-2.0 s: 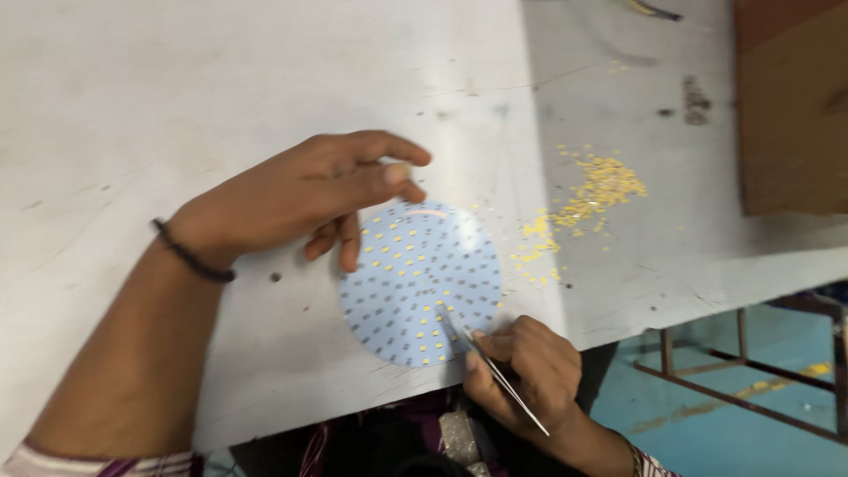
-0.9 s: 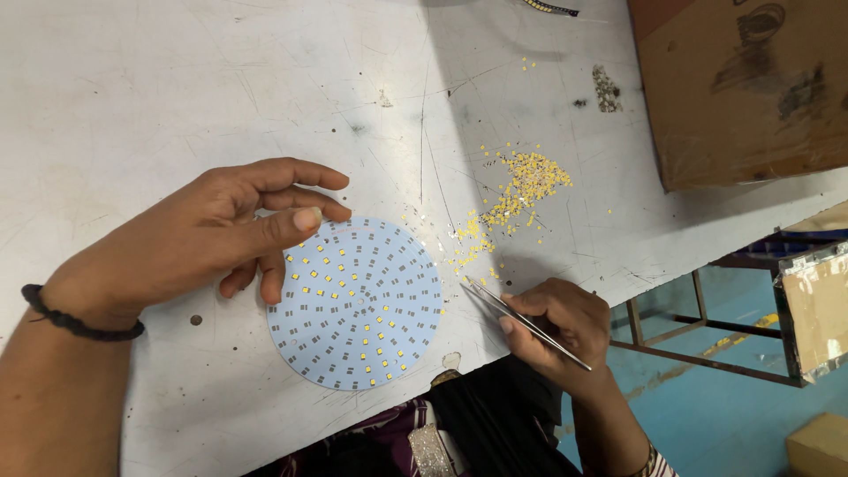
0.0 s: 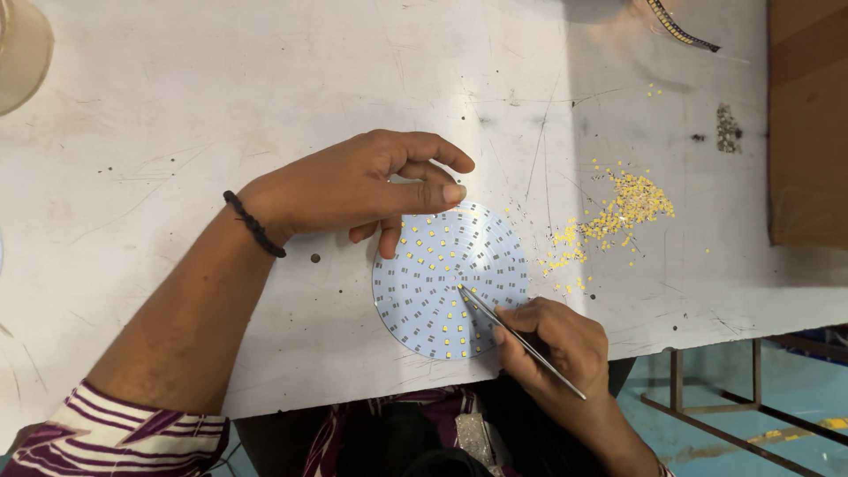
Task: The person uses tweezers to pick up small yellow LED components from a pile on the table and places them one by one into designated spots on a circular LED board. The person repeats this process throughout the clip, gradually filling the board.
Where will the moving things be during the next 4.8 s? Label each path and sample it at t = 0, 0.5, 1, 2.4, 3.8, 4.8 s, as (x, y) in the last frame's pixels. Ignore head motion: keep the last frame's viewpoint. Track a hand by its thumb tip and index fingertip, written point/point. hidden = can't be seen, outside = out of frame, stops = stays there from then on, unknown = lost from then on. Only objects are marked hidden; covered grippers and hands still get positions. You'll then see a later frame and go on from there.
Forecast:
metal tweezers: (522, 342) (617, 332) (606, 334) (525, 390) (640, 302) (541, 303)
right hand: (495, 329)/(507, 318) (583, 311)/(590, 309) (579, 315)/(592, 311) (503, 367)/(521, 366) (667, 305)/(646, 318) (511, 312)/(511, 285)

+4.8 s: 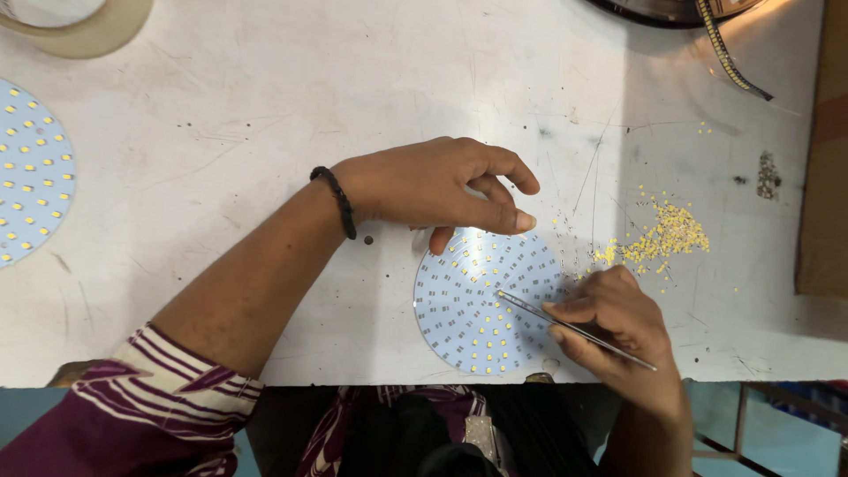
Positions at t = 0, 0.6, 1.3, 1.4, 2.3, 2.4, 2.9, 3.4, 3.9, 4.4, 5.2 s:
metal tweezers: (576, 331) (559, 328) (656, 400) (668, 381) (550, 373) (526, 378) (526, 320) (497, 315) (514, 335) (499, 315) (643, 395)
small yellow LED chip: hidden hidden hidden hidden (501, 302) (477, 311) (450, 279) (427, 271) (429, 272) (430, 273) (445, 263)
right hand: (544, 334)/(549, 309) (529, 339)/(530, 312) (630, 382)/(638, 372) (635, 360)/(645, 355) (528, 353)/(543, 351) (506, 356)/(523, 352) (493, 320)/(498, 299) (475, 316)/(482, 292) (493, 329)/(499, 308) (468, 316)/(476, 294) (613, 374)/(622, 369)

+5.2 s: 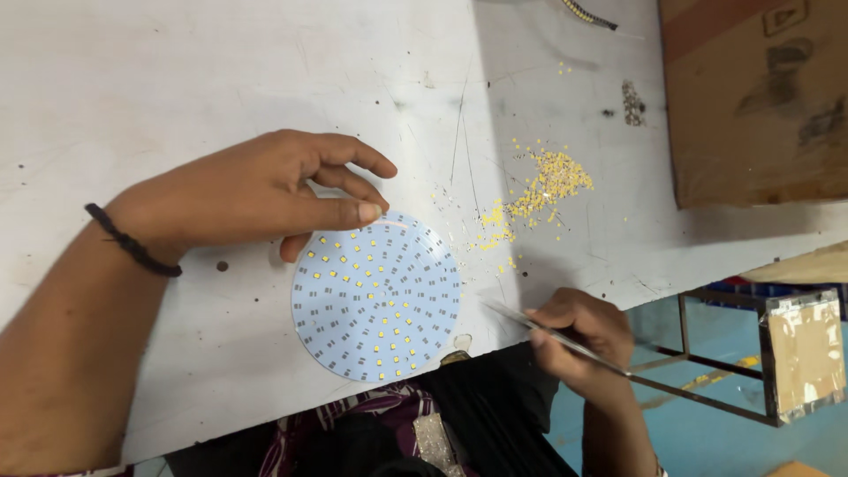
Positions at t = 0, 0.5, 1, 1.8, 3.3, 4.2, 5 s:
metal tweezers: (559, 339) (531, 330) (530, 329) (531, 330) (556, 325) (557, 321) (544, 369)
right hand: (529, 328)/(537, 319) (503, 329)/(515, 315) (502, 329)/(514, 314) (507, 325)/(516, 310) (532, 309)/(545, 303) (535, 305)/(545, 298) (504, 342)/(517, 333)

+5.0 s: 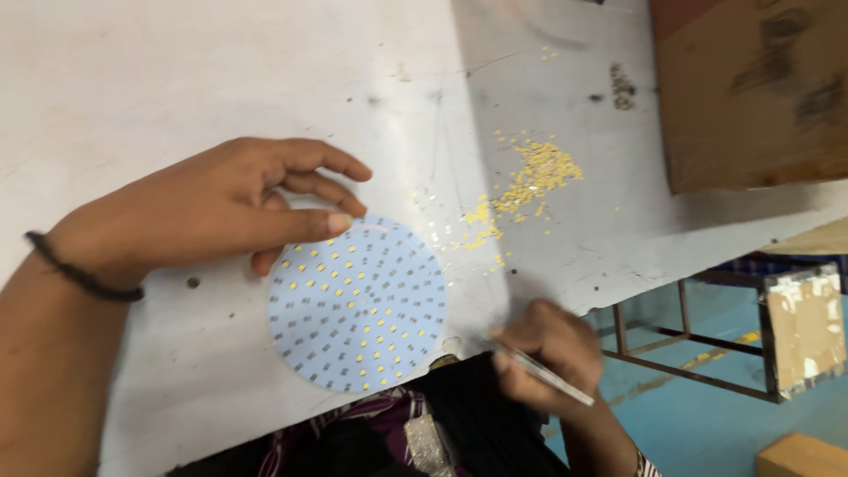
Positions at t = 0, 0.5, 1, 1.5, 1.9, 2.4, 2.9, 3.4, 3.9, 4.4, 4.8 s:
metal tweezers: (537, 368) (558, 321) (557, 322) (476, 404) (475, 402) (560, 308) (564, 317) (557, 312) (495, 397) (566, 316) (561, 317)
small yellow LED chip: hidden (497, 272) (490, 275) (414, 349) hidden hidden hidden hidden hidden hidden hidden
small yellow LED chip: hidden hidden hidden hidden hidden hidden hidden (499, 263) (435, 342) hidden hidden
left hand: (354, 225)/(368, 176) (361, 222)/(368, 177) (357, 222)/(373, 175) (341, 227)/(365, 176) (337, 226)/(364, 178) (346, 228)/(352, 176) (332, 221)/(341, 175) (338, 220)/(336, 173) (325, 227)/(340, 175) (336, 215)/(338, 168) (336, 212)/(340, 168)
right hand: (495, 342)/(508, 332) (531, 309)/(545, 301) (531, 310)/(541, 303) (449, 386)/(465, 377) (457, 382)/(469, 372) (536, 295)/(546, 286) (537, 302)/(546, 295) (533, 302)/(543, 289) (469, 378)/(482, 373) (539, 305)/(551, 304) (533, 303)/(546, 297)

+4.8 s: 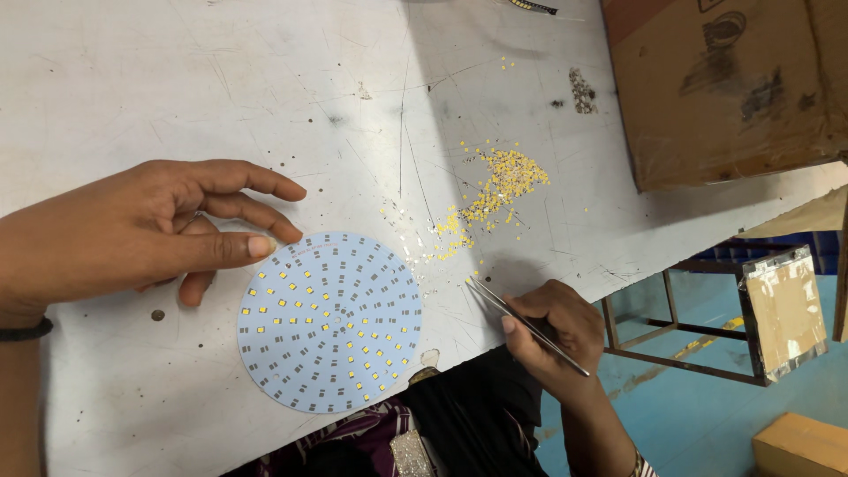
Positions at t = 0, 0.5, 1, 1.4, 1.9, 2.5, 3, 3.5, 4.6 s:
metal tweezers: (529, 326) (528, 326) (529, 325) (495, 368) (501, 377) (469, 401) (548, 313) (545, 313) (501, 333)
small yellow LED chip: hidden (469, 279) (469, 281) (417, 343) (413, 350) (407, 358) hidden hidden hidden
right hand: (501, 315)/(513, 307) (500, 313)/(512, 306) (505, 310)/(516, 304) (469, 363)/(482, 354) (468, 366)/(479, 358) (444, 389)/(457, 378) (523, 300)/(531, 294) (518, 299)/(527, 293) (471, 342)/(477, 331)

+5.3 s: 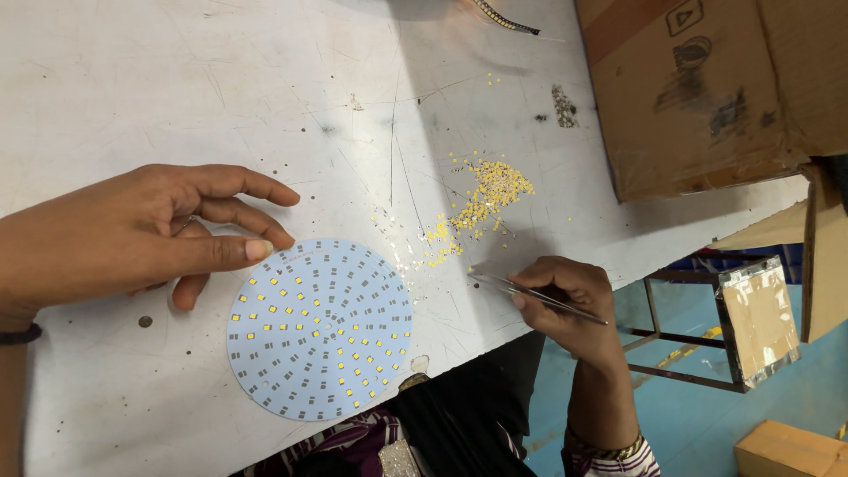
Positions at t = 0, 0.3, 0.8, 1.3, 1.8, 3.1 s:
metal tweezers: (538, 297) (537, 296) (543, 308) (460, 346) (530, 308) (487, 330)
left hand: (286, 248)/(287, 204) (288, 249)/(285, 206) (292, 252)/(303, 195) (284, 253)/(299, 198) (299, 261)/(320, 205) (283, 269)/(317, 210)
right hand: (517, 296)/(520, 286) (513, 297)/(517, 286) (501, 307)/(505, 297) (432, 352)/(438, 339) (502, 306)/(509, 299) (450, 331)/(454, 321)

